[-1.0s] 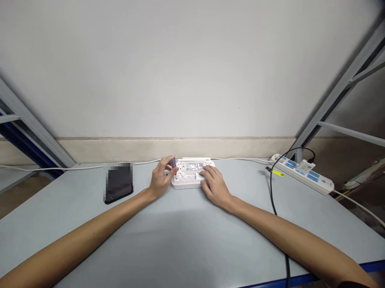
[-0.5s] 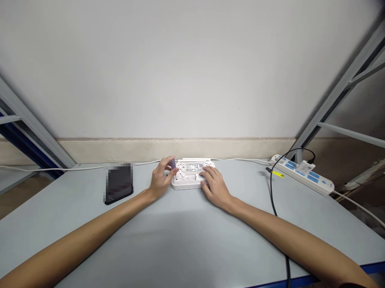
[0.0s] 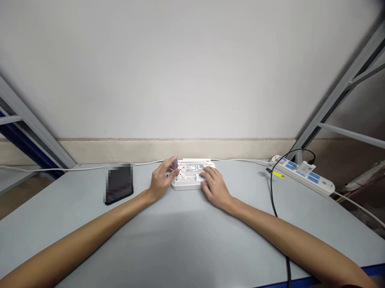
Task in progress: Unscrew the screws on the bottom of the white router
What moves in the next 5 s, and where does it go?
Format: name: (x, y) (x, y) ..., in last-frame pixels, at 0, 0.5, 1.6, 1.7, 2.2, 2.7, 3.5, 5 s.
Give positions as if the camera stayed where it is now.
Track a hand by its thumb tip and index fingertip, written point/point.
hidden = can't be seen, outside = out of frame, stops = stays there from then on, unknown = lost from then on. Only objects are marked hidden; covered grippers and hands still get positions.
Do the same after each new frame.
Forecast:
small screwdriver with purple and red handle: (175, 167) (175, 165) (173, 163) (171, 163) (181, 169) (183, 171) (184, 173) (185, 177)
left hand: (177, 170)/(176, 158) (175, 168)/(174, 156) (172, 164)/(168, 151) (172, 164)/(167, 150) (183, 166)/(176, 155) (185, 170)/(178, 159) (187, 173)/(180, 161) (190, 182)/(181, 168)
right hand: (203, 183)/(199, 175) (203, 183)/(199, 176) (204, 183)/(200, 176) (204, 183)/(200, 176) (196, 196)/(195, 191) (197, 195)/(197, 195) (198, 195)/(196, 195) (200, 188)/(198, 189)

